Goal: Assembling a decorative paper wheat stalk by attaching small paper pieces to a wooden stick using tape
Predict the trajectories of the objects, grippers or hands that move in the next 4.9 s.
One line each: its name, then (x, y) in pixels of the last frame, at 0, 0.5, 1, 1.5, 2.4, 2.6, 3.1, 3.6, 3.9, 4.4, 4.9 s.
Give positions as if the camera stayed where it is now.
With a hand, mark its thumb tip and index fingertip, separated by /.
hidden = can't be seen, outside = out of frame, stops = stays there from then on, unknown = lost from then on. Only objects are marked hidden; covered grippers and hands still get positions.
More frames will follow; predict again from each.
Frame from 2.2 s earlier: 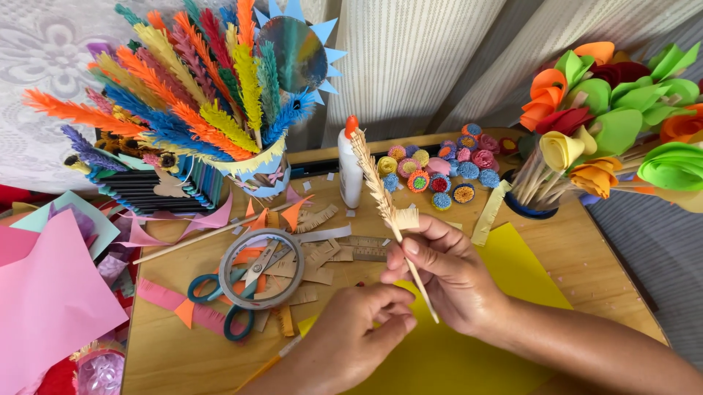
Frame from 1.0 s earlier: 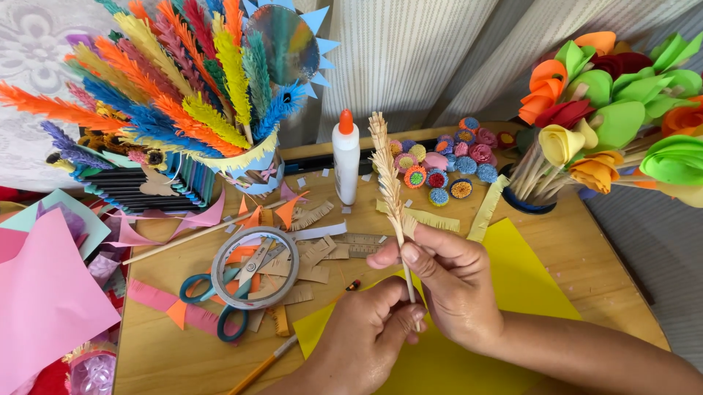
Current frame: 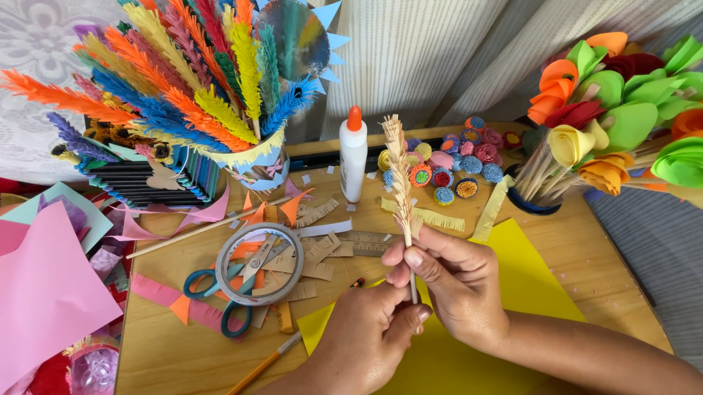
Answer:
roll of white double-sided tape: (259, 264) (259, 264) (264, 264) (354, 278) (385, 277) (389, 287) (377, 293) (381, 298) (382, 302) (386, 299) (386, 296)
teal-handled scissors: (243, 276) (243, 276) (243, 276) (243, 276) (243, 276) (243, 276) (243, 271) (212, 279) (263, 280) (326, 255) (335, 250)
left hand: (421, 311)/(413, 325) (297, 278)/(298, 288) (238, 247)/(223, 238) (368, 272)/(350, 266) (400, 283)/(397, 225) (372, 275)/(375, 240) (231, 315)/(212, 319) (190, 324)/(171, 292) (213, 314)/(250, 260) (274, 279)/(309, 250) (274, 268)/(313, 256)
right hand: (408, 259)/(392, 251) (412, 241)/(399, 215) (407, 237)/(392, 215) (419, 242)/(410, 214) (422, 231)/(411, 204) (419, 225)/(405, 202) (412, 230)/(397, 205) (416, 235)/(402, 211) stops

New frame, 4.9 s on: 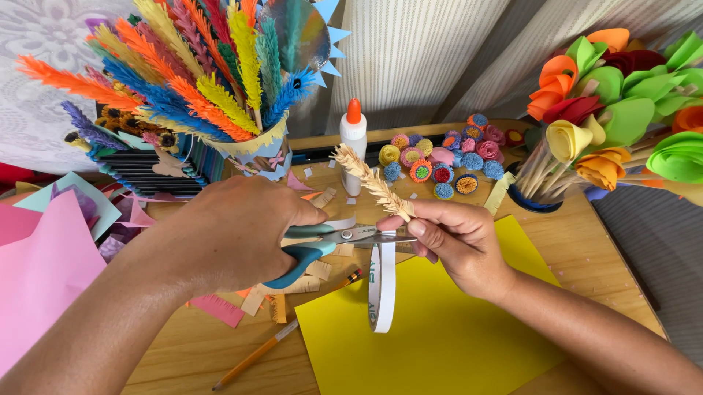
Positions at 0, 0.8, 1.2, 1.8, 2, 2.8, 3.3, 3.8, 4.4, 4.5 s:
paper wheat stalk on wooden stick: (400, 208) (401, 209) (403, 205) (404, 198) (404, 199) (427, 200) (411, 211) (416, 202) (406, 200) (405, 206)
roll of white double-sided tape: (381, 285) (386, 284) (381, 286) (315, 268) stops
teal-handled scissors: (332, 239) (328, 238) (325, 246) (247, 243) (252, 250) stops
left hand: (273, 257)/(312, 247) (268, 251)/(319, 231) (284, 274)/(318, 231) (212, 281)/(241, 215) (223, 278)/(229, 249) (395, 218)/(395, 215) (386, 220)/(389, 215) (375, 220)/(377, 223) (384, 224)/(387, 220) (391, 225)/(393, 224)
right hand: (416, 229)/(404, 208) (414, 225)/(391, 218) (420, 224)/(404, 202) (416, 215)/(402, 193) (415, 216)/(398, 197) (439, 235)/(416, 205) (424, 248)/(409, 216) (430, 236)/(411, 208) (424, 228)/(405, 205) (422, 235)/(408, 208)

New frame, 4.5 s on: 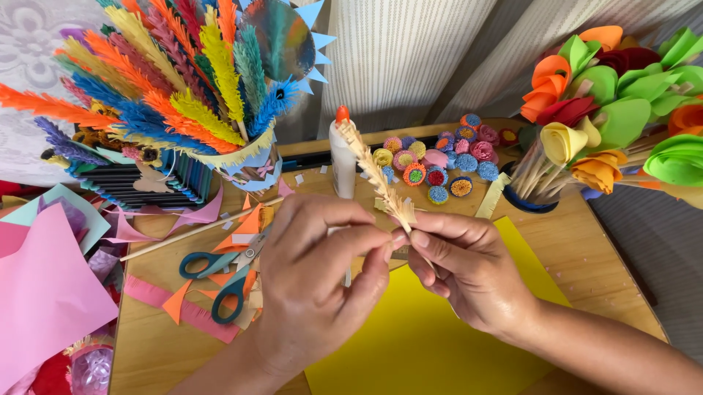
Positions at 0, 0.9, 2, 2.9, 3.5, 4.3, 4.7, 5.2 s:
paper wheat stalk on wooden stick: (399, 212) (379, 220) (376, 236) (379, 237) (382, 224) (377, 214) (368, 217) (381, 207)
small white piece of tape: hidden hidden (388, 254) hidden hidden hidden hidden (392, 224)
left hand: (384, 238)/(385, 237) (387, 273)/(405, 233) (376, 282)/(373, 268) (394, 268)/(387, 260) (398, 251)/(391, 245) (381, 226)/(383, 232) (392, 247)/(385, 241) (368, 228)/(372, 232)
right hand: (417, 242)/(402, 214) (407, 260)/(402, 239) (399, 267)/(396, 246) (403, 271)/(400, 253) (403, 259)/(400, 238) (398, 248)/(396, 227) (394, 255)/(391, 238) (403, 241)/(403, 220)

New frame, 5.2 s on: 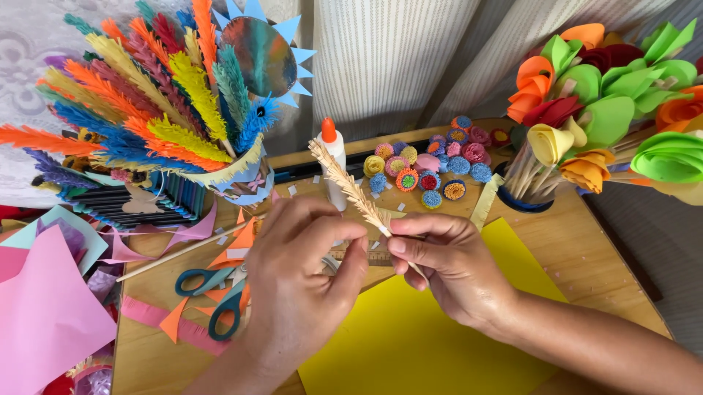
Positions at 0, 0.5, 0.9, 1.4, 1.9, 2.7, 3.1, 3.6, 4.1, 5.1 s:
paper wheat stalk on wooden stick: (372, 214) (373, 213) (384, 201) (392, 202) (395, 198) (410, 187) (414, 189) (414, 191) (404, 192) (401, 194)
small white piece of tape: (384, 230) (387, 230) (364, 233) hidden hidden hidden hidden hidden hidden hidden
left hand: (357, 237)/(361, 241) (381, 234)/(376, 237) (354, 239)/(355, 245) (353, 254)/(352, 261) (425, 282)/(426, 292) (412, 281)/(406, 293) (413, 281)/(408, 293) (413, 281)/(402, 294) (407, 276)/(404, 292) (407, 280)/(394, 295)
right hand: (396, 247)/(395, 226) (397, 245)/(396, 229) (405, 235)/(403, 215) (411, 230)/(409, 208) (411, 232)/(408, 210) (427, 207)/(413, 197) (423, 217)/(413, 200) (411, 232)/(415, 205) (418, 204)/(409, 196) (423, 235)/(407, 212)

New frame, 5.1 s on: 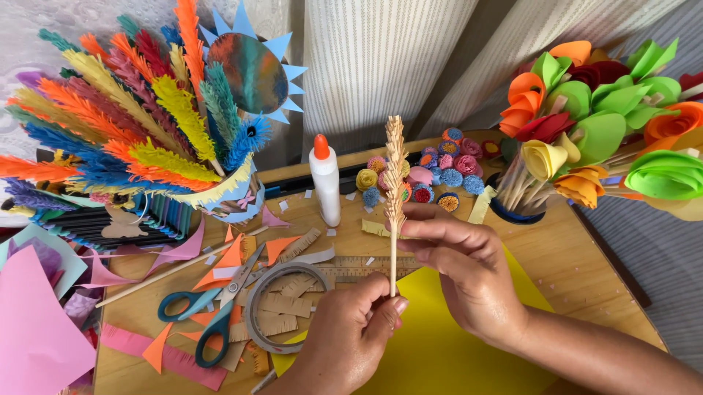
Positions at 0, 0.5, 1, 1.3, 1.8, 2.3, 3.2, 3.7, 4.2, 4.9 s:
paper wheat stalk on wooden stick: (394, 214) (389, 213) (382, 213) (377, 212) (373, 209) (393, 212) (384, 212) (383, 232) (368, 255) (424, 222)
roll of white double-sided tape: (289, 307) (289, 307) (289, 307) (289, 307) (289, 307) (289, 307) (289, 307) (289, 307) (289, 307) (343, 306)
left hand: (403, 302)/(390, 318) (400, 303)/(383, 315) (399, 299)/(382, 306) (393, 298)/(393, 300) (398, 295)/(406, 303) (404, 300)/(399, 313) (402, 300)/(398, 308) (271, 260)/(280, 262) (280, 263)/(283, 261) (346, 291)/(326, 291)
right hand: (418, 257)/(402, 233) (407, 270)/(397, 234) (385, 273)/(387, 226) (382, 267)/(383, 222) (413, 218)/(392, 208) (402, 231)/(396, 224) (388, 252)/(382, 236) (375, 268)/(381, 257) (357, 297)/(366, 287) (398, 285)/(378, 253)

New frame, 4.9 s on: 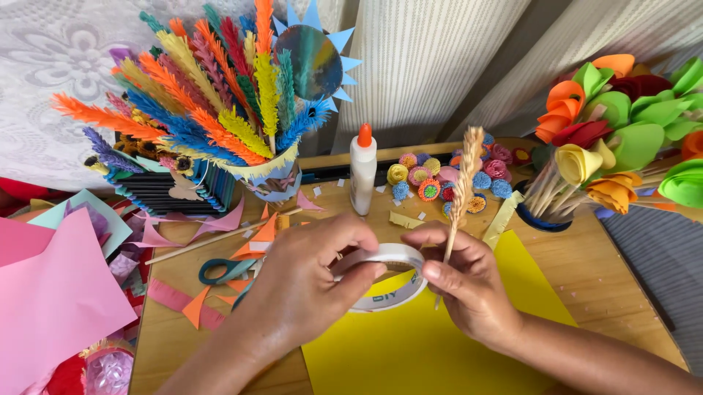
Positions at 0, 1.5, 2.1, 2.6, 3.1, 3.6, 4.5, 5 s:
paper wheat stalk on wooden stick: (457, 214) (437, 215) (433, 214) (432, 211) (429, 211) (430, 216) (428, 224) (429, 222)
roll of white double-sided tape: (380, 278) (408, 278) (400, 275) (397, 277) (399, 276) (400, 279) stops
teal-handled scissors: (255, 267) (255, 267) (258, 268) (260, 270) (259, 263) (270, 271) (354, 247) (352, 244)
left hand: (381, 267)/(365, 264) (415, 297)/(409, 288) (306, 261)/(294, 265) (242, 294)/(229, 290) (242, 297)/(232, 285) (223, 312)/(254, 266) (323, 262)/(348, 253) (311, 257)/(350, 234)
right hand: (427, 269)/(410, 240) (405, 266)/(404, 236) (402, 262)/(401, 231) (399, 262)/(399, 223) (399, 261)/(400, 229) (399, 266)/(399, 234) (402, 273)/(396, 240) (401, 270)/(397, 240)

